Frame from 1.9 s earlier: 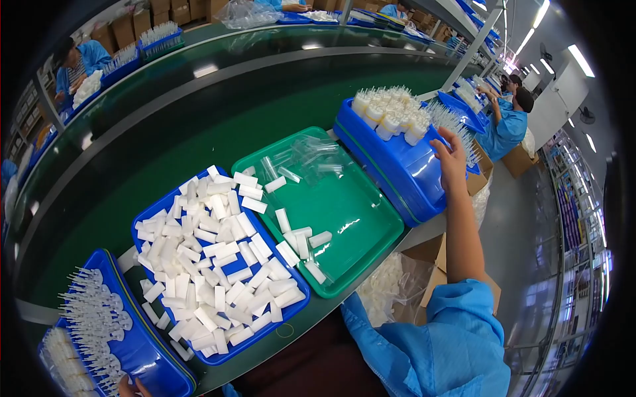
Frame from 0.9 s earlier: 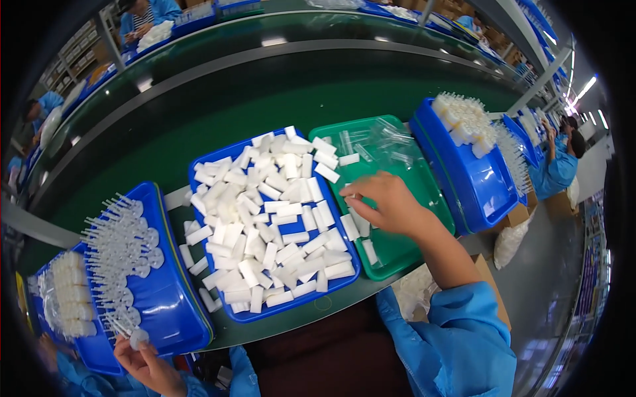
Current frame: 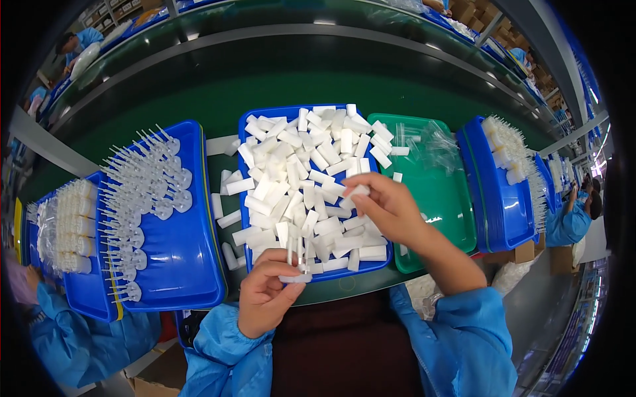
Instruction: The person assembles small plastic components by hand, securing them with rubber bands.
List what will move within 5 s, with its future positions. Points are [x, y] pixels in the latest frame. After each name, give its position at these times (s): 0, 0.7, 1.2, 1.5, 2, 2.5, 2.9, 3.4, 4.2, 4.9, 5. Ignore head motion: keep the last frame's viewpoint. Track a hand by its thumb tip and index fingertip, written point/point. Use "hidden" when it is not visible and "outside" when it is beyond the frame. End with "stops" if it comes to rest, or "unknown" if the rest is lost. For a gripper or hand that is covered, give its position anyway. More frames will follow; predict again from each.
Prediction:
translucent pronged plastic base: [295, 272] [317, 278] [322, 275] [328, 279] [307, 273] [272, 275] [259, 262] [301, 274] [325, 287] stops
white foam piece: [356, 195] [363, 233] [348, 238] [352, 248] hidden hidden hidden hidden hidden hidden hidden
white foam piece: hidden hidden hidden hidden hidden hidden [310, 225] [357, 222] [347, 240] [346, 261] [345, 266]
left hand: [302, 285]/[298, 272] [320, 289]/[322, 279] [325, 287]/[329, 277] [328, 291]/[333, 280] [314, 286]/[312, 275] [284, 288]/[272, 277] [268, 272]/[258, 261] [304, 290]/[312, 286] [324, 299]/[324, 291] [323, 298]/[323, 285] [324, 296]/[324, 281]
right hand: [354, 203]/[344, 189] [346, 244]/[354, 234] [340, 250]/[349, 237] [363, 239]/[364, 235] [362, 218]/[365, 197] [323, 227]/[308, 219] [322, 226]/[312, 218] [359, 226]/[344, 210] [355, 234]/[343, 218] [359, 250]/[347, 237] [360, 257]/[347, 246]

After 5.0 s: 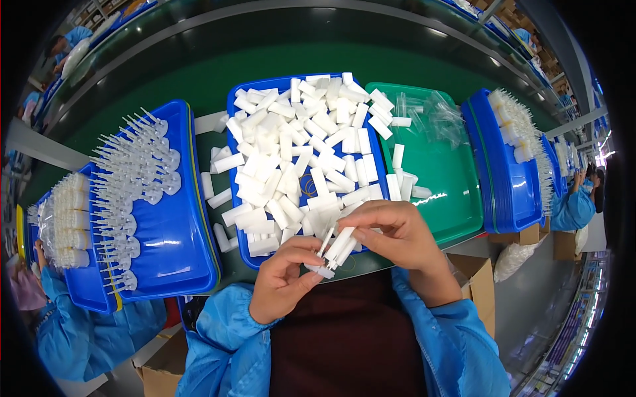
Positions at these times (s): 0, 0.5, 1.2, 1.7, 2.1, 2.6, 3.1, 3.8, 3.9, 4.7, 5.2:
white foam piece: [342, 245] [338, 257] [330, 250] [333, 248] [329, 240] [333, 242] [340, 245] hidden hidden hidden hidden
white foam piece: hidden hidden hidden [327, 151] [330, 181] [335, 203] [336, 221] [339, 265] [332, 252] [328, 248] [336, 246]
white foam piece: hidden hidden hidden hidden hidden hidden hidden hidden hidden [334, 177] [336, 199]
left hand: [320, 278]/[320, 262] [320, 279]/[319, 264] [314, 278]/[313, 262] [318, 278]/[319, 264] [314, 273]/[327, 264] [315, 273]/[332, 265] [317, 275]/[334, 267] [324, 276]/[326, 266] [317, 277]/[319, 266] [319, 274]/[319, 264] [318, 273]/[330, 266]
right hand: [359, 235]/[344, 223] [351, 245]/[340, 231] [327, 155]/[315, 139] [332, 156]/[317, 140] [333, 179]/[323, 167] [339, 202]/[330, 187] [344, 213]/[333, 206] [347, 254]/[335, 244] [345, 216]/[330, 196] [342, 184]/[339, 176] [351, 200]/[347, 199]

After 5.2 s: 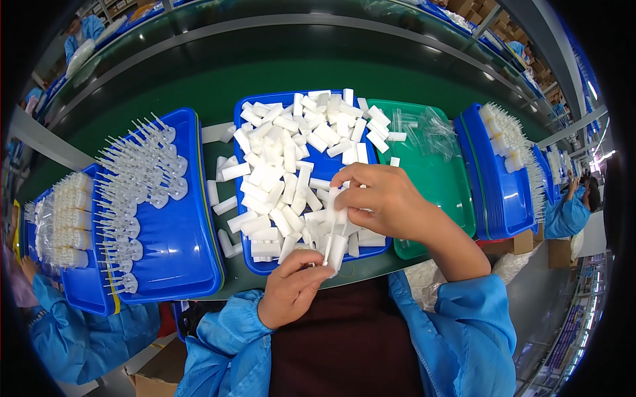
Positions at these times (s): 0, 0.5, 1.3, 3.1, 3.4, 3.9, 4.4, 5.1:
translucent pronged plastic base: [328, 270] [331, 272] [330, 277] [328, 277] [331, 277] [335, 280] [335, 281] [328, 276]
white foam piece: [338, 206] [341, 222] [340, 251] [336, 261] [339, 260] [344, 263] [347, 266] hidden
white foam piece: hidden hidden hidden [331, 187] [336, 217] [339, 229] [336, 253] [333, 257]
left hand: [319, 278]/[332, 270] [322, 279]/[335, 272] [326, 283]/[334, 275] [321, 284]/[330, 275] [324, 283]/[333, 277] [329, 286]/[336, 279] [330, 288]/[337, 280] [325, 283]/[319, 269]
right hand: [351, 208]/[348, 207] [362, 220]/[352, 217] [355, 246]/[354, 240] [344, 189]/[337, 184] [354, 217]/[347, 213] [363, 233]/[358, 226] [357, 248]/[349, 242] [349, 233]/[342, 222]

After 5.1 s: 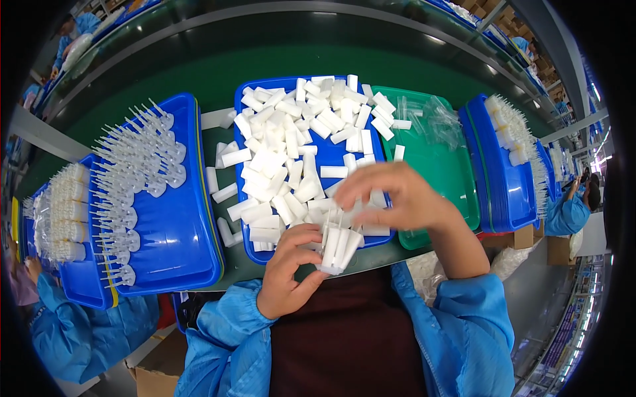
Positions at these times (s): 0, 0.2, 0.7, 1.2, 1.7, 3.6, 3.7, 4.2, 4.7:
translucent pronged plastic base: [331, 267] [328, 273] [327, 273] [332, 269] hidden [339, 256] [345, 257] [336, 259] [315, 254]
white foam piece: [334, 172] [334, 171] [334, 176] [345, 197] [349, 218] [362, 248] [367, 251] [354, 259] [328, 253]
left hand: [328, 274]/[321, 260] [324, 275]/[322, 267] [322, 276]/[324, 270] [326, 274]/[336, 273] unknown
right hand: [353, 222]/[347, 210] [341, 176]/[334, 162] [342, 181]/[338, 171] [360, 196]/[355, 186] [364, 212]/[358, 205] [369, 258]/[374, 240] [370, 260]/[379, 242] [406, 160]/[410, 150] [414, 153]/[415, 144]

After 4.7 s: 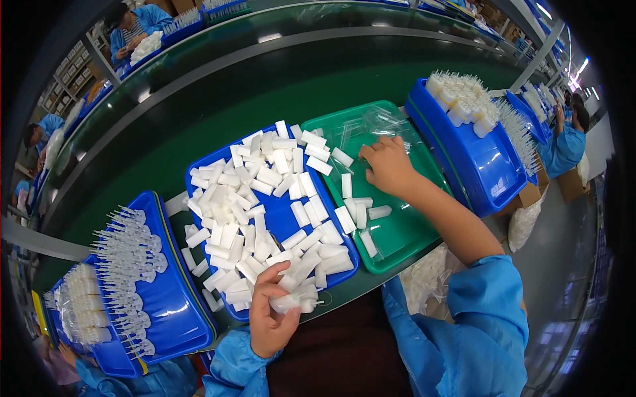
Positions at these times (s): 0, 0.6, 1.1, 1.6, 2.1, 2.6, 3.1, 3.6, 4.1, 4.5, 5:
translucent pronged plastic base: [281, 305] [282, 296] [283, 294] [283, 292] [284, 292] [281, 290] [279, 292] [284, 291] [270, 301] [276, 305] [278, 299]
white foam piece: [288, 303] [289, 291] [291, 288] [291, 285] [290, 285] [287, 283] [286, 288] [291, 286] [276, 287] [283, 289] [289, 286]
clear plastic tube: hidden [392, 190] [333, 242] [320, 247] [310, 264] [311, 263] [305, 269] [310, 268] [299, 291] [300, 301] [299, 299]
left hand: [300, 307]/[286, 293] [298, 298]/[288, 283] [299, 291]/[290, 278] [298, 291]/[288, 277] [302, 290]/[291, 276] [296, 284]/[289, 274] [290, 284]/[291, 281] [295, 287]/[290, 277] [273, 342]/[258, 275] [291, 366]/[257, 286] [260, 343]/[259, 262]
right hand: [371, 170]/[368, 160] [390, 197]/[388, 184] [340, 249]/[325, 220] [331, 246]/[319, 221] [319, 262]/[307, 244] [319, 263]/[311, 251] [316, 268]/[308, 255] [316, 271]/[309, 252] [310, 292]/[306, 277] [307, 304]/[303, 290] [312, 305]/[309, 291]

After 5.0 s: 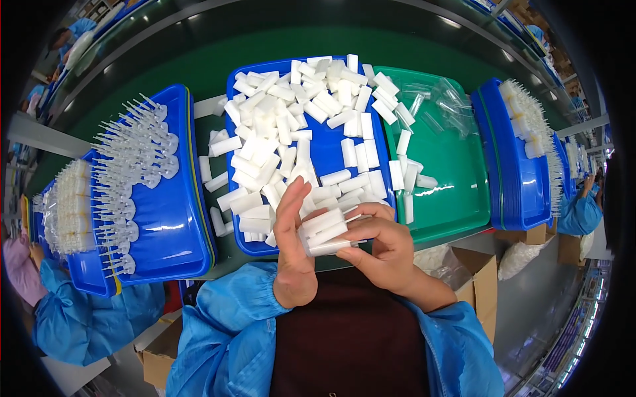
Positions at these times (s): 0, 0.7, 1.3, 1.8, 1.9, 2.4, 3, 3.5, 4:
translucent pronged plastic base: [307, 239] [316, 244] [319, 245] [323, 241] [320, 241] [322, 241] [323, 239] [306, 232] [305, 237]
white foam piece: [324, 227] [330, 239] [328, 241] [333, 237] [330, 236] [333, 235] [334, 234] [317, 228] [317, 233]
clear plastic tube: hidden hidden hidden [436, 142] [433, 147] [417, 170] [398, 183] [359, 202] [351, 215]
left hand: [277, 289]/[296, 191] [334, 250]/[331, 225] [339, 252]/[335, 231] [341, 248]/[336, 228] [340, 246]/[334, 226] [343, 243]/[339, 225] [343, 245]/[340, 224] [327, 237]/[321, 219] [328, 240]/[322, 219]
right hand: [338, 256]/[341, 240] [345, 257]/[351, 247] [428, 140]/[429, 132] [435, 150]/[435, 138] [437, 156]/[435, 143] [416, 177]/[423, 153] [398, 194]/[402, 168] [372, 203]/[381, 179] [354, 213]/[358, 191]

